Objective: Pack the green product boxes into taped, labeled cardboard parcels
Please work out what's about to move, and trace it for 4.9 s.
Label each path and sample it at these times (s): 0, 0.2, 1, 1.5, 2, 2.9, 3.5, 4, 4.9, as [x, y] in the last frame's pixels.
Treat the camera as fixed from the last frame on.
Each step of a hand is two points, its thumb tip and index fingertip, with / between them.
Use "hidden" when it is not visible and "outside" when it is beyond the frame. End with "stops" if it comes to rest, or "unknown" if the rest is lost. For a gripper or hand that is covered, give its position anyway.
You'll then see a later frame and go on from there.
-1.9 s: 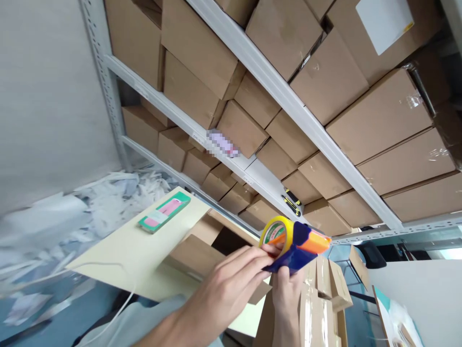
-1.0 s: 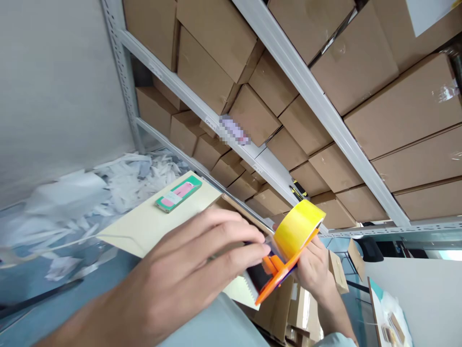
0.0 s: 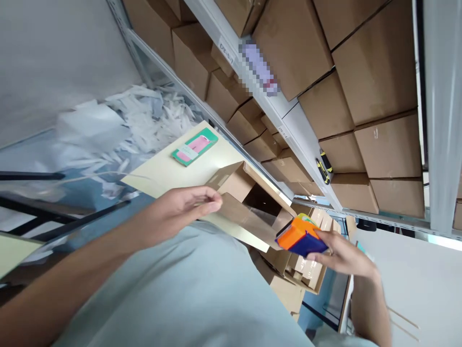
orange and blue tape dispenser: [302, 237] [301, 224] [272, 215] [269, 216] [267, 212] [315, 254] [287, 239] [297, 227] [304, 135]
long cardboard shipping box: [249, 200] [249, 200] [249, 200] [246, 199] [252, 203] [248, 202] [246, 202] [263, 211] [254, 207]
left hand: [226, 199]/[222, 208] [231, 189]/[229, 194] [218, 168]/[212, 175] [226, 179]/[220, 171] [236, 182]/[232, 176] [229, 180]/[222, 171] [237, 185]/[231, 179] [267, 193]/[264, 179] [302, 161]/[312, 150]
right hand: [306, 258]/[311, 253] [306, 236]/[300, 233] [272, 219]/[273, 224] [272, 224]/[273, 227] [276, 225]/[277, 232] [334, 267]/[330, 275] [294, 250]/[299, 257] [301, 238]/[302, 237] [309, 148]/[308, 146]

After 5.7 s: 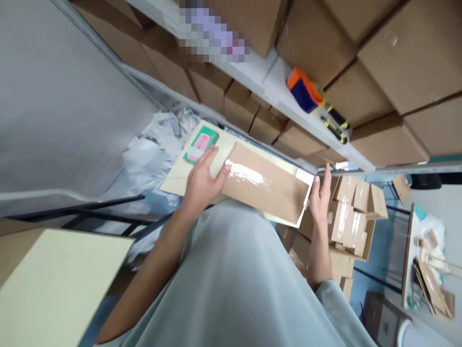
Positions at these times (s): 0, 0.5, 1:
left hand: [231, 166]/[222, 145] [253, 179]/[232, 155] [249, 175]/[227, 145]
right hand: [318, 178]/[331, 162] [302, 192]/[309, 184] [313, 194]/[317, 186]

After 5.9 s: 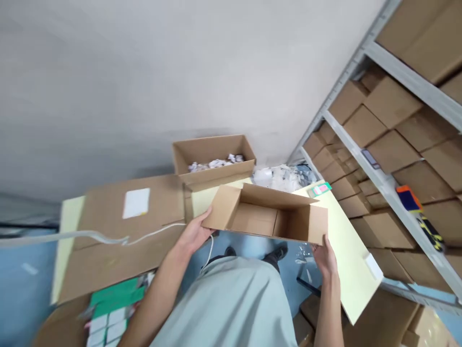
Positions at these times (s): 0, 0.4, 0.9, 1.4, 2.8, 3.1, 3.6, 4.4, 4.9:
long cardboard shipping box: [267, 214] [208, 207] [207, 189] [212, 196] [208, 194] [211, 198] [213, 202] [218, 196] [215, 195]
clear plastic wrap sheet: hidden hidden [192, 161] [192, 161] [192, 161] [192, 161] [210, 172] [198, 159] [214, 132]
left hand: [213, 210]/[218, 207] [131, 240]/[140, 230] unknown
right hand: [324, 234]/[314, 230] [272, 188]/[268, 189] [256, 162]/[259, 160] [197, 170]/[199, 167] [226, 171]/[223, 170] [202, 157]/[198, 156] [194, 173]/[193, 168] [193, 152]/[197, 148] [218, 125]/[229, 131]

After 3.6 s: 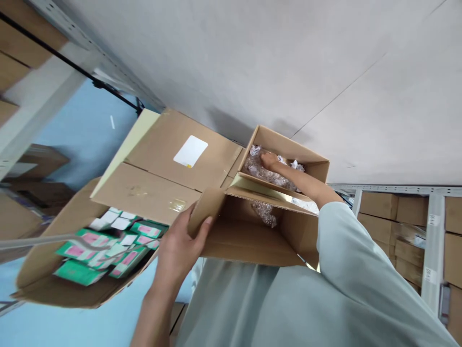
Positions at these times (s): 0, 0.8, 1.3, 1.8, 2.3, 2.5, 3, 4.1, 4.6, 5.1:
long cardboard shipping box: [256, 229] [266, 229] [264, 228] [264, 230] [272, 255] [293, 289] outside outside outside outside
green and pink product box: [345, 260] [345, 260] [345, 260] [345, 260] [345, 260] [345, 260] [345, 260] [345, 260] [349, 261] [354, 289]
clear plastic wrap sheet: [271, 173] [274, 165] [335, 199] [252, 235] [260, 266] [283, 299] outside [358, 346] [348, 329] [348, 329]
left hand: [207, 217]/[198, 202] [212, 224]/[204, 206] [214, 227]/[209, 212] [206, 231]/[208, 212] [214, 247]/[219, 224] [244, 275]/[248, 245] [348, 339]/[342, 312] [386, 319]/[378, 305] [350, 278]/[352, 255] unknown
right hand: [257, 164]/[259, 157] [277, 160]/[281, 153] [356, 208]/[350, 206] [302, 258]/[315, 237] [327, 307]/[329, 332] outside outside outside outside outside

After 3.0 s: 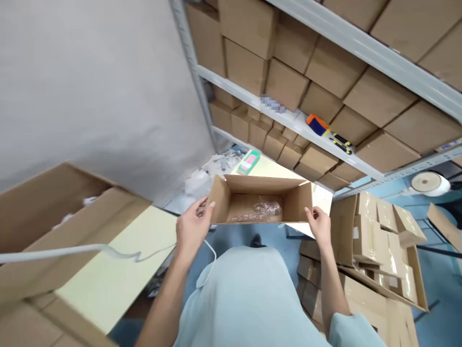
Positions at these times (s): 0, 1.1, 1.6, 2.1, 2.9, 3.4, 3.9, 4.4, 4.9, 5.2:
long cardboard shipping box: [261, 200] [288, 164] [279, 155] [282, 155] [292, 156] [292, 156] [292, 156] [292, 156] [291, 162] [292, 165]
green and pink product box: [249, 162] [249, 162] [250, 159] [262, 164] [289, 175] [280, 187] [280, 182] [289, 158] [286, 169] [285, 172]
clear plastic wrap sheet: [258, 210] [282, 177] [279, 180] [279, 180] [279, 180] [279, 180] [279, 180] [279, 180] [278, 183] [277, 184]
left hand: [212, 203]/[208, 198] [258, 152]/[258, 153] [254, 165]/[241, 156] unknown
right hand: [306, 205]/[310, 218] [319, 179]/[322, 182] [296, 160]/[299, 165] [307, 159]/[308, 165] [300, 180]/[300, 169] [290, 193]/[287, 185] [289, 186]/[288, 181] [315, 171]/[318, 171] [320, 178]/[315, 191] [320, 181]/[313, 193]

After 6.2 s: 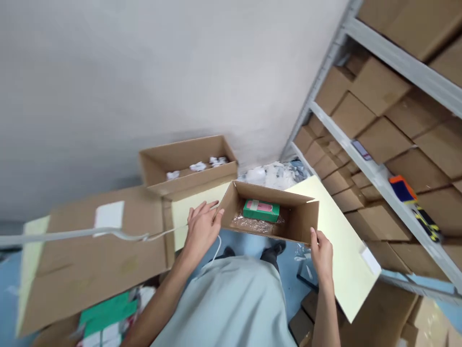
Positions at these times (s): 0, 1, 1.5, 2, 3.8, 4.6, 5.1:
long cardboard shipping box: [269, 213] [169, 189] [179, 190] [161, 188] [168, 196] [169, 192] [175, 193]
green and pink product box: [261, 210] [194, 201] stops
clear plastic wrap sheet: [253, 225] [198, 214] [198, 214] [198, 214] hidden hidden hidden
clear plastic wrap sheet: hidden [185, 175] [185, 175] [186, 181] [188, 208] stops
clear plastic wrap sheet: hidden hidden hidden hidden hidden [204, 171] [185, 145]
left hand: [220, 211]/[225, 212] [120, 222]/[130, 221] [113, 208]/[119, 208] [107, 215]/[107, 213] [113, 218]/[118, 209] [110, 214]/[110, 209] [114, 213]/[117, 208]
right hand: [313, 228]/[313, 244] [221, 173]/[234, 182] [185, 157]/[183, 156] [195, 183]/[191, 179] [179, 162]/[184, 162] [199, 170]/[199, 168] [187, 148]/[188, 144]

